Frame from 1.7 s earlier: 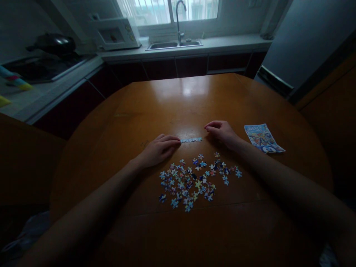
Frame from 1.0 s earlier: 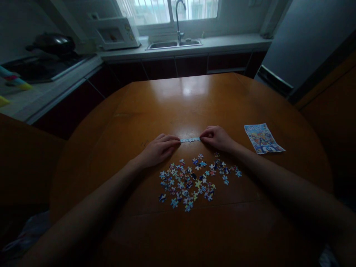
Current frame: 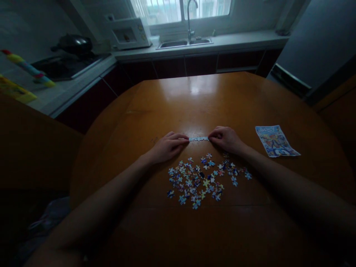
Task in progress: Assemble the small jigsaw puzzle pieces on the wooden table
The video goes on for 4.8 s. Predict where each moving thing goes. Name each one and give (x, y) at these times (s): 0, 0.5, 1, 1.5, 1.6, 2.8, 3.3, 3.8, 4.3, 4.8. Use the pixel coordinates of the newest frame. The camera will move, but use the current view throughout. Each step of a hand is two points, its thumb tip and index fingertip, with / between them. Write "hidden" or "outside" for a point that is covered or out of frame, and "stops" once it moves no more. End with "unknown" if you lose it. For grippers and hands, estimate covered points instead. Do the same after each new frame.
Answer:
left hand: (183, 147)/(191, 143) (184, 147)/(192, 143) (184, 146)/(191, 144) (184, 147)/(191, 145) (182, 149)/(187, 148) (182, 168)/(181, 169) (186, 142)/(187, 142) (188, 144)/(187, 139) (189, 144)/(190, 143) (188, 145)/(189, 144)

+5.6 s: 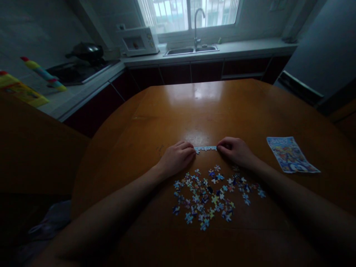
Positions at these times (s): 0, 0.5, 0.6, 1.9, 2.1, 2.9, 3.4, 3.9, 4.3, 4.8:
left hand: (195, 154)/(196, 155) (191, 152)/(198, 151) (190, 150)/(196, 150) (192, 152)/(198, 153) (193, 152)/(198, 153) (190, 150)/(196, 150) stops

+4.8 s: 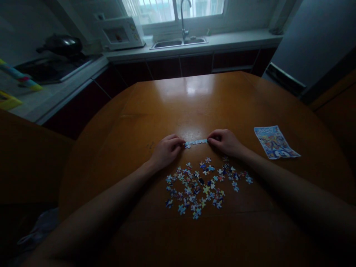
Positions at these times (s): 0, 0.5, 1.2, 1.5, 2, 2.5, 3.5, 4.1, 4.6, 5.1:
blue and white jigsaw piece: hidden hidden hidden hidden hidden hidden (173, 172) (188, 158) (190, 162) (194, 156)
left hand: (179, 146)/(185, 145) (179, 146)/(185, 145) (179, 146)/(185, 146) (179, 146)/(185, 146) (179, 146)/(186, 147) (180, 159)/(179, 162) (169, 180)/(169, 185) (186, 157)/(187, 158) (191, 163)/(190, 160) (182, 146)/(185, 146)
right hand: (209, 140)/(207, 142) (209, 140)/(207, 141) (209, 140)/(207, 142) (209, 140)/(207, 142) (209, 139)/(208, 139) (209, 138)/(208, 137) (209, 136)/(209, 136) (209, 140)/(207, 140) (195, 165)/(194, 168) (200, 159)/(198, 162)

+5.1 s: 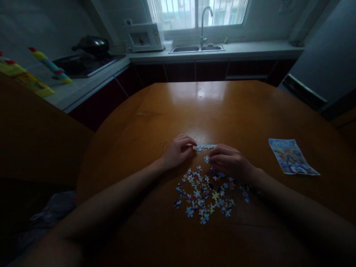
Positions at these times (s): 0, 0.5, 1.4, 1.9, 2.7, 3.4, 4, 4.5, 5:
blue and white jigsaw piece: (206, 159) (205, 147) stops
left hand: (194, 147)/(197, 148) (193, 151)/(201, 150) (191, 152)/(203, 151) (193, 152)/(203, 151) (192, 152)/(204, 150) (192, 152)/(202, 148) (193, 152)/(203, 150) (193, 151)/(202, 146) (193, 151)/(202, 146)
right hand: (212, 163)/(210, 165) (210, 147)/(209, 149) (205, 150)/(204, 154) (206, 150)/(204, 154) (209, 147)/(204, 151) (208, 147)/(204, 151) (213, 143)/(207, 147) (213, 142)/(206, 145) (212, 146)/(204, 149)

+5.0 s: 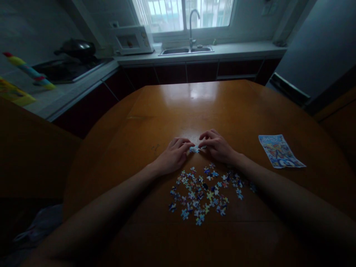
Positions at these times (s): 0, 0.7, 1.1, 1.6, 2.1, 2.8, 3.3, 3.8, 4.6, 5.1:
pale blue jigsaw piece: (240, 194) (240, 194) (240, 194) (240, 194) (240, 194) (240, 194) (240, 194) (240, 194) (240, 197) (211, 148)
right hand: (205, 146)/(198, 150) (212, 140)/(203, 142) (216, 136)/(208, 138) (223, 129)/(216, 129) (242, 153)/(239, 152) (241, 192)/(236, 192) (242, 193)/(236, 192) (246, 195)/(243, 193) (247, 195)/(247, 201) (215, 149)/(212, 150)

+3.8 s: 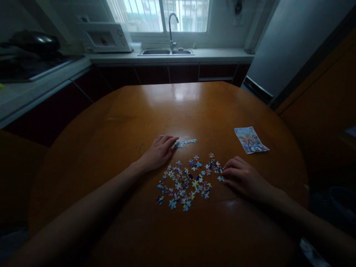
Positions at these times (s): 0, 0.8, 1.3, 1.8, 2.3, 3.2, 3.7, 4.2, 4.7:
pale blue jigsaw piece: (221, 179) (221, 181) (194, 142) (184, 144) stops
left hand: (173, 148)/(179, 139) (172, 149)/(180, 142) (171, 151)/(182, 147) stops
right hand: (226, 180)/(223, 178) (227, 179)/(226, 184) (198, 143)/(195, 144) (189, 144)/(186, 145) (189, 144)/(185, 147) (191, 143)/(186, 145) (191, 142)/(187, 145) (191, 143)/(187, 147) (190, 145)/(185, 148)

